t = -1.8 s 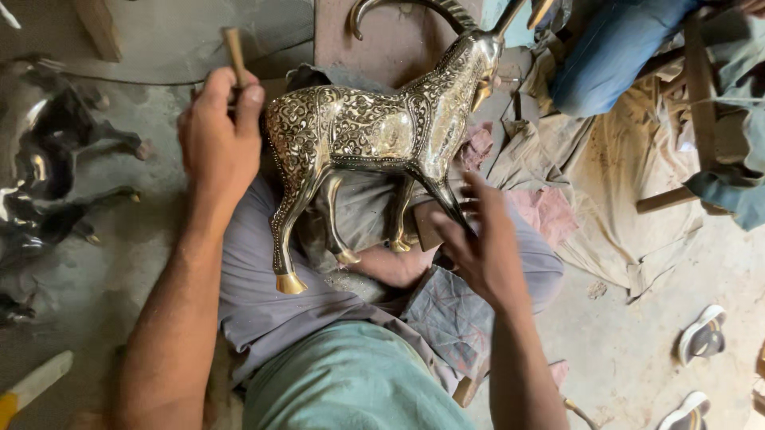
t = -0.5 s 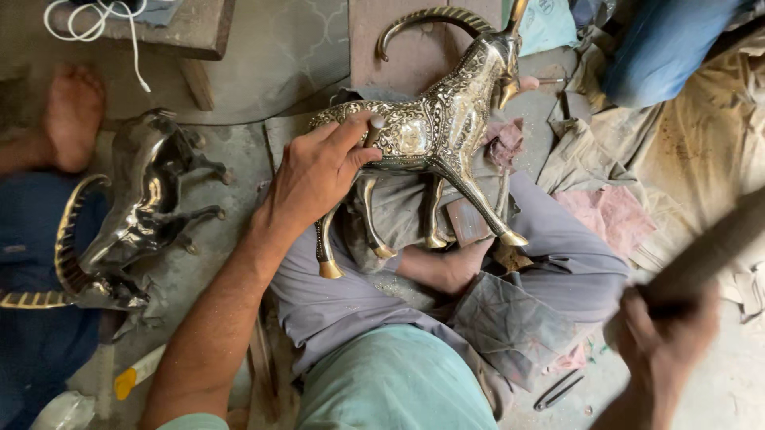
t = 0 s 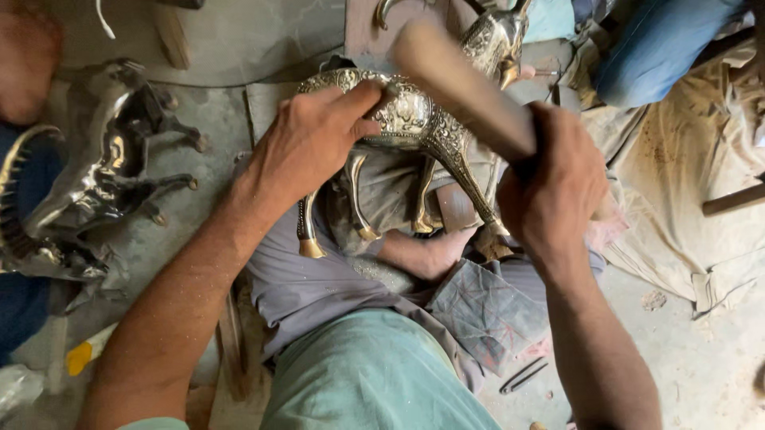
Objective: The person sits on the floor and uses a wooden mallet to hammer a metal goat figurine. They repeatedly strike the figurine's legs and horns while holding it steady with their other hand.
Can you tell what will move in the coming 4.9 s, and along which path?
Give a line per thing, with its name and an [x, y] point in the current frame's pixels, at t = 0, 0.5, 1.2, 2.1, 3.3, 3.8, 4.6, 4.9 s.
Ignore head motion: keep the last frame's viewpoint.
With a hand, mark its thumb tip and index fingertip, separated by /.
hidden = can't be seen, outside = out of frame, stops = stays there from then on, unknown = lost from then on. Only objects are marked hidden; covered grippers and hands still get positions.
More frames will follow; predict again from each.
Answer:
wooden mallet stick: [496, 119] [533, 114] [484, 117] [502, 110] [519, 105] [512, 126] [524, 146] [517, 143]
small metal chisel: [387, 96] [375, 92] [366, 99] [366, 105] [368, 121] [365, 133] [364, 139] [364, 142]
engraved brass goat figurine: [400, 110] [402, 102] [401, 119] [403, 118] [417, 124] [415, 138] [415, 147] [414, 150]
left hand: [371, 121]/[376, 88] [369, 123]/[366, 80] [367, 129]/[358, 91] [370, 135]/[359, 98] [378, 144]/[364, 115] [375, 150]/[360, 126] [375, 153]/[358, 137] [378, 160]/[361, 138]
right hand: [526, 147]/[534, 108] [519, 149]/[525, 114] [520, 139]/[515, 109] [531, 135]/[525, 107] [534, 139]/[538, 103] [538, 145]/[540, 97] [544, 159]/[531, 121] [543, 159]/[534, 112]

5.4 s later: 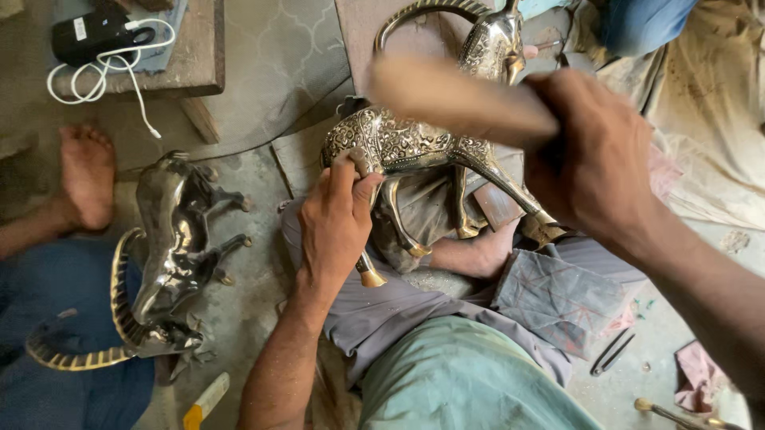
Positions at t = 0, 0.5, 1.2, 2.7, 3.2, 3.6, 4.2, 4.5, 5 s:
wooden mallet stick: [508, 117] [518, 134] [482, 107] [472, 114] [491, 94] [492, 97] [495, 98] [469, 144] [590, 253]
small metal chisel: [360, 164] [365, 170] [350, 160] [354, 168] [357, 162] [356, 159] [360, 173] [359, 181] [367, 189]
engraved brass goat figurine: [412, 139] [417, 152] [388, 141] [361, 150] [366, 142] [369, 142] [363, 143] [366, 139] [405, 139]
left hand: [379, 177]/[358, 161] [384, 178]/[364, 173] [366, 180]/[343, 160] [366, 190]/[342, 170] [364, 185]/[347, 169] [363, 184]/[345, 165] [364, 194]/[346, 177] [362, 199]/[349, 182] [372, 207]/[357, 182]
right hand: [537, 132]/[522, 100] [534, 141]/[517, 102] [520, 121]/[495, 102] [510, 116]/[481, 95] [487, 136]/[466, 108] [495, 137]/[467, 104] [507, 130]/[485, 109] [495, 160]/[477, 119] [552, 273]/[573, 255]

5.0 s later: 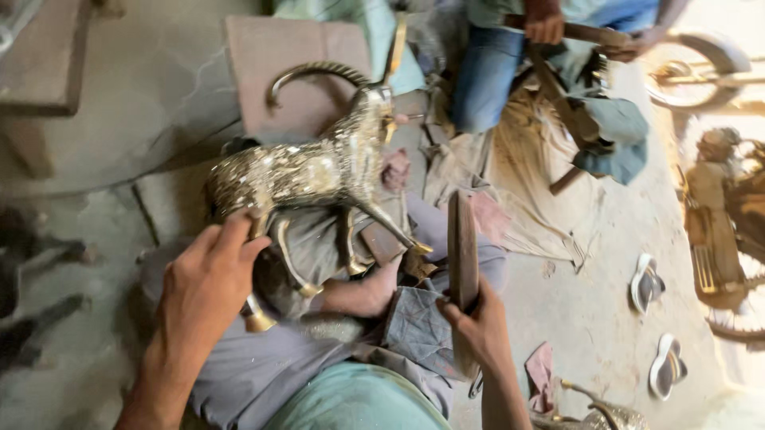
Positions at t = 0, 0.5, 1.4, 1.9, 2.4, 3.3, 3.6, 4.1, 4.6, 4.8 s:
wooden mallet stick: [464, 277] [441, 282] [349, 197] [339, 205] [353, 221] [368, 210] [362, 187] [363, 197] [354, 180] [347, 184]
small metal chisel: [258, 225] [241, 217] [250, 221] [252, 230] [254, 232] [252, 236] [241, 229] [240, 235] [236, 234] [233, 234]
engraved brass goat figurine: [299, 174] [301, 167] [297, 170] [293, 181] [303, 169] [292, 168] [289, 177] [284, 164] [283, 177] [282, 179]
left hand: [264, 244]/[248, 217] [264, 233]/[243, 205] [263, 235]/[243, 211] [263, 245]/[244, 223] [261, 241]/[241, 215] [260, 247]/[239, 221] [258, 246]/[236, 219] [254, 247]/[230, 225] [253, 249]/[229, 231] [251, 249]/[227, 233]
right hand: [437, 299]/[452, 282] [416, 312]/[431, 288] [364, 226]/[372, 195] [362, 233]/[366, 201] [365, 229]/[365, 201] [376, 214]/[366, 187] [375, 210]/[365, 182] [370, 204]/[358, 180] [370, 200]/[362, 175] [363, 200]/[360, 178]

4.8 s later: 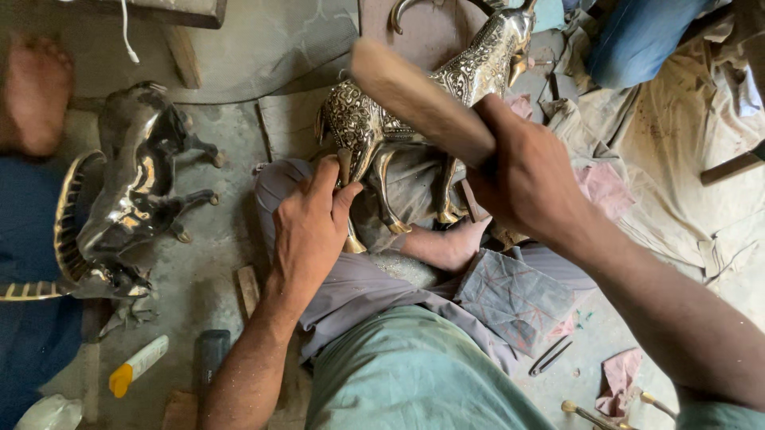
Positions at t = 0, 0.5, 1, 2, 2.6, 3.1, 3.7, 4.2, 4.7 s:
wooden mallet stick: [466, 134] [458, 148] [468, 148] [476, 132] [453, 132] [444, 109] [456, 146] [442, 155] [541, 174]
small metal chisel: [344, 167] [351, 177] [339, 178] [336, 190] [335, 201] [332, 204] [337, 206] [345, 202] [293, 178]
engraved brass goat figurine: [398, 119] [409, 99] [399, 100] [401, 96] [400, 94] [395, 113] [401, 98] [407, 97] [400, 108]
left hand: [357, 185]/[339, 165] [358, 190]/[338, 169] [353, 192]/[331, 173] [352, 194]/[326, 190] [353, 206]/[329, 202] [350, 211]/[330, 201] [355, 217]/[333, 212] [359, 220]/[338, 212] [321, 183]/[303, 173]
right hand: [480, 155]/[483, 130] [470, 169]/[469, 130] [473, 156]/[467, 134] [462, 132]/[448, 102] [448, 133]/[425, 96] [448, 136]/[444, 89] [471, 148]/[447, 124] [472, 153]/[455, 134] [510, 208]/[535, 185]

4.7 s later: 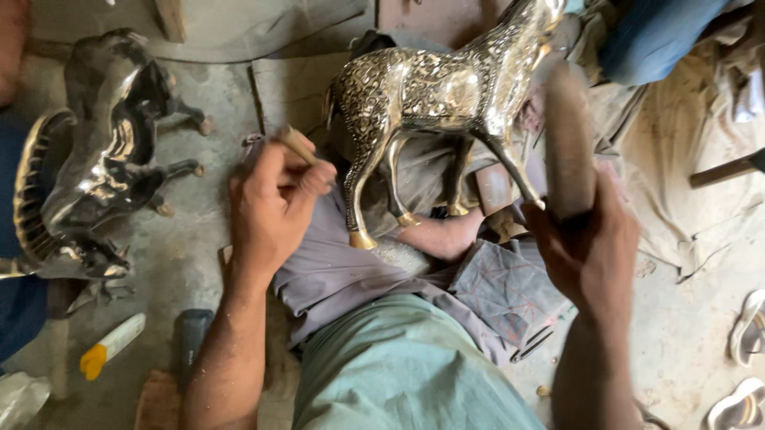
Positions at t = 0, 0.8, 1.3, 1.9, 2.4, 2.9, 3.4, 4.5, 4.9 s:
wooden mallet stick: [571, 179] [592, 108] [566, 110] [560, 98] [569, 105] [557, 104] [599, 106] [534, 83] [489, 45]
small metal chisel: [306, 155] [424, 73] [428, 70] [423, 67] [420, 72] [412, 77] [387, 99] [368, 110] [371, 114]
engraved brass goat figurine: [433, 91] [460, 90] [454, 90] [459, 94] [463, 98] [466, 96] [466, 106] [462, 119] [459, 107]
left hand: [337, 165]/[317, 151] [432, 97]/[427, 54] [425, 94]/[423, 55] [426, 94]/[417, 57] [422, 99]/[416, 59] [420, 102]/[408, 65] [412, 107]/[383, 97] [388, 119]/[371, 115] [391, 124]/[373, 117]
right hand: [533, 212]/[563, 190] [590, 172]/[635, 98] [585, 147]/[596, 69] [567, 132]/[588, 63] [567, 120]/[595, 60] [570, 121]/[585, 62] [574, 111]/[576, 24] [540, 89]/[532, 10] [540, 77]/[529, 3]

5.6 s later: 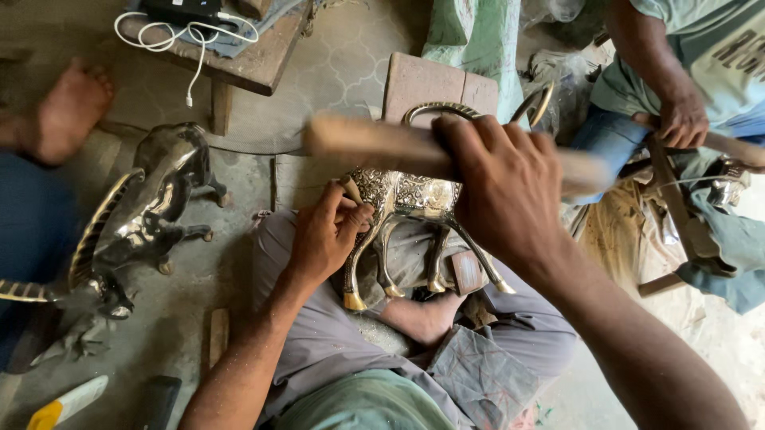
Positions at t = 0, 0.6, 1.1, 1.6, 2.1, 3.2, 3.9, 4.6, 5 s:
wooden mallet stick: [454, 155] [492, 159] [489, 157] [468, 155] [591, 237] [629, 309] [605, 336] [596, 351] [504, 203]
small metal chisel: [355, 195] [357, 200] [356, 201] [358, 200] [338, 210] [316, 419] [320, 392] [314, 253] [327, 207]
engraved brass goat figurine: [418, 192] [404, 186] [400, 187] [398, 184] [417, 197] [417, 197] [417, 197] [417, 197] [400, 202]
left hand: [369, 207]/[357, 201] [370, 211]/[357, 204] [369, 213]/[358, 207] [370, 212]/[359, 206] [353, 220]/[344, 216] [343, 420]/[327, 415] [344, 401]/[333, 393] [334, 267]/[320, 248] [345, 214]/[326, 214]
right hand: [475, 162]/[449, 123] [474, 164]/[442, 121] [477, 160]/[446, 129] [488, 173]/[452, 132] [600, 271]/[606, 225] [606, 309]/[606, 287] [581, 335]/[596, 314] [564, 350]/[582, 326] [509, 211]/[497, 171]

